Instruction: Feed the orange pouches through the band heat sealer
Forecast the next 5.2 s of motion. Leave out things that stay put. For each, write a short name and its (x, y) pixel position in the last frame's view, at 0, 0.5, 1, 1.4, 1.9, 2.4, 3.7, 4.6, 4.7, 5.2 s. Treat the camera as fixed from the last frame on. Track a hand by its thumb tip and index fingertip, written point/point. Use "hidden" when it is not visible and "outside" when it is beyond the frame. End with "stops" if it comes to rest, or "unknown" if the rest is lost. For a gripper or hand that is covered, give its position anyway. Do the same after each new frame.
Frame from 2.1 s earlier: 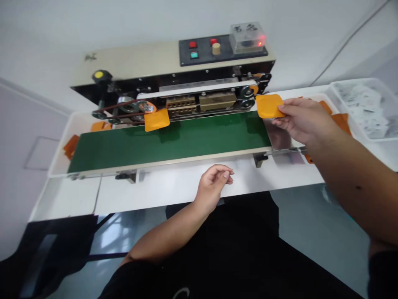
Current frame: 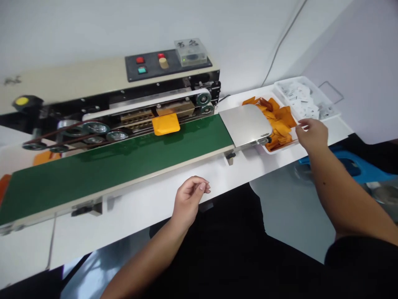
orange pouch: hidden hidden hidden hidden hidden hidden (221, 170) (229, 130) (225, 123) (226, 111)
orange pouch: hidden hidden hidden (302, 109) (254, 160) (209, 194) (233, 179) (268, 165) (273, 164) (286, 162)
orange pouch: hidden hidden hidden hidden hidden hidden (235, 194) (268, 179) (272, 178) (284, 176)
left hand: (204, 183)/(205, 185) (207, 184)/(207, 187) (208, 184)/(207, 188) (211, 184)/(211, 187) (227, 188)/(223, 174) (201, 191)/(205, 185) (218, 180)/(214, 171) (225, 138)/(219, 149) (222, 128)/(215, 142) (220, 117)/(214, 128)
right hand: (297, 129)/(298, 127) (285, 118)/(287, 116) unknown

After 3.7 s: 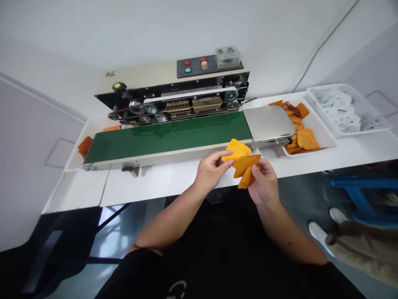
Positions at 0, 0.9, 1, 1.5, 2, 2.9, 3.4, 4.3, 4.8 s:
orange pouch: (237, 151) (250, 120) (247, 114) (250, 105) (244, 100) (206, 107) stops
orange pouch: (246, 164) (287, 156) (293, 155) (309, 156) (315, 159) (264, 173) (248, 169) (216, 173) (218, 166)
orange pouch: (246, 178) (280, 171) (285, 171) (298, 171) (303, 173) (264, 185) hidden hidden (218, 180)
left hand: (233, 161)/(230, 155) (245, 127)/(238, 137) (244, 118)/(235, 130) (244, 110)/(237, 120) (241, 106)/(235, 114) (256, 168)/(249, 162) (252, 177)/(246, 172) (218, 180)/(218, 174) (214, 181)/(216, 180)
right hand: (253, 165)/(256, 162) (289, 157)/(292, 154) (295, 156)/(299, 154) (308, 158)/(313, 155) (314, 161)/(318, 158) (268, 172)/(271, 169) (252, 166)/(255, 164) (223, 175)/(226, 175) (224, 168)/(229, 166)

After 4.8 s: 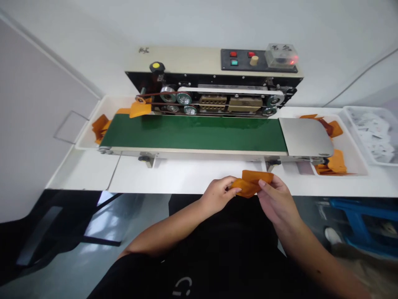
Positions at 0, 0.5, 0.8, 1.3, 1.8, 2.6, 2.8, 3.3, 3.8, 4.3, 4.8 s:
orange pouch: (257, 178) (302, 119) (301, 111) (307, 117) (303, 117) (284, 111) (278, 110) (254, 113) stops
orange pouch: (244, 189) (229, 177) (227, 178) (226, 176) (226, 177) (226, 177) (226, 177) (229, 177) (243, 173) (245, 162) (243, 171)
left hand: (240, 190)/(240, 188) (227, 178)/(226, 178) (224, 177)/(224, 178) (224, 175)/(224, 175) (223, 175)/(223, 175) (223, 175)/(223, 175) (223, 174)/(223, 175) (228, 175)/(225, 176) (241, 171)/(238, 172) (242, 164)/(234, 167) (245, 167)/(239, 171)
right hand: (261, 180)/(262, 177) (301, 125)/(304, 122) (300, 121)/(302, 115) (300, 125)/(313, 109) (305, 125)/(318, 112) (283, 117)/(295, 116) (281, 116)/(290, 114) (265, 171)/(266, 172) (245, 175)/(246, 179) (247, 173)/(248, 167) (251, 173)/(250, 171)

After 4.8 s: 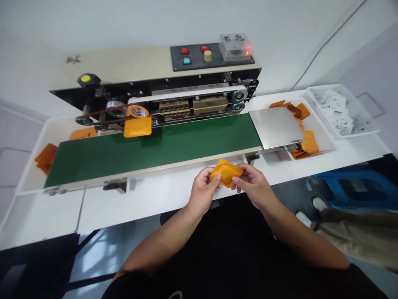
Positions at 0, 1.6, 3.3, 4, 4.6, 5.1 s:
orange pouch: (226, 174) (240, 103) (124, 135) (124, 135) (124, 135) hidden
orange pouch: hidden hidden hidden (286, 185) (250, 186) (248, 185)
left hand: (222, 174)/(219, 177) (212, 185)/(214, 184) (215, 185)/(216, 186) (261, 200)/(261, 180) (249, 187)/(249, 187) (247, 185)/(246, 186)
right hand: (230, 179)/(230, 175) (252, 108)/(255, 108) unknown

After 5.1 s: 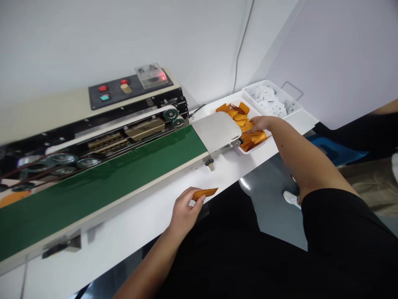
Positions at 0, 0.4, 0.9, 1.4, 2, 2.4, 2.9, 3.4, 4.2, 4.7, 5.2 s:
orange pouch: (205, 194) (204, 193) (215, 179) (238, 145) (245, 150) (236, 157) (225, 155) (209, 166) (172, 196) (165, 201) (165, 198)
bunch of orange pouches: hidden (250, 126) (250, 125) (257, 120) (258, 117) (262, 112) (268, 103) (222, 170) (183, 201) (174, 205) (173, 201)
orange pouch: hidden hidden hidden hidden hidden hidden hidden hidden (182, 182) (181, 164) (183, 129)
left hand: (203, 194)/(204, 195) (202, 194)/(203, 195) (217, 182)/(214, 180) (237, 150)/(235, 148) (243, 155)/(243, 153) (235, 161)/(235, 158) (229, 159)/(223, 153) (207, 164)/(211, 159) (178, 198)/(180, 182) (170, 203)/(172, 190) (169, 199)/(170, 190)
right hand: (247, 136)/(247, 127) (250, 134)/(248, 123) (248, 133)/(248, 123) (257, 121)/(260, 112) (257, 121)/(259, 116) unknown

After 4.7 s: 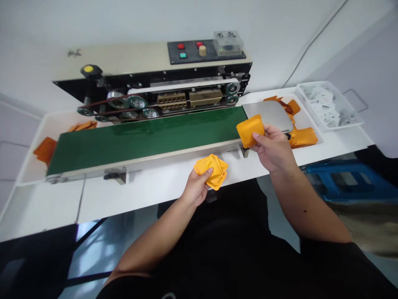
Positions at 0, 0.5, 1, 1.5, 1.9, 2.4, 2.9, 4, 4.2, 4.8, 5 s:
orange pouch: (206, 166) (204, 164) (203, 164) (208, 164) (214, 163) (217, 162) (219, 158) (243, 238) (241, 238) (242, 209) (258, 115)
bunch of orange pouches: (213, 172) (211, 169) (210, 168) (215, 170) (219, 171) (220, 170) (224, 172) (211, 174) (209, 176) (204, 176) (204, 176)
orange pouch: (251, 130) (250, 101) (237, 99) (93, 122) (93, 122) (93, 122) (93, 122) (93, 122) (93, 122) hidden hidden
left hand: (214, 168)/(211, 159) (211, 165)/(207, 159) (210, 165)/(207, 159) (215, 165)/(213, 158) (224, 167)/(219, 158) (226, 167)/(219, 158) (224, 165)/(218, 158) (211, 167)/(208, 163) (208, 170)/(205, 165) (204, 170)/(201, 165) (204, 169)/(201, 165)
right hand: (252, 133)/(256, 127) (254, 107)/(259, 104) (243, 101)/(249, 99) (230, 159)/(229, 154) (225, 163)/(222, 157) (225, 162)/(220, 157) (228, 153)/(226, 150) (230, 224)/(213, 225) (232, 241)/(212, 222) (244, 218)/(237, 199) (257, 116)/(261, 107)

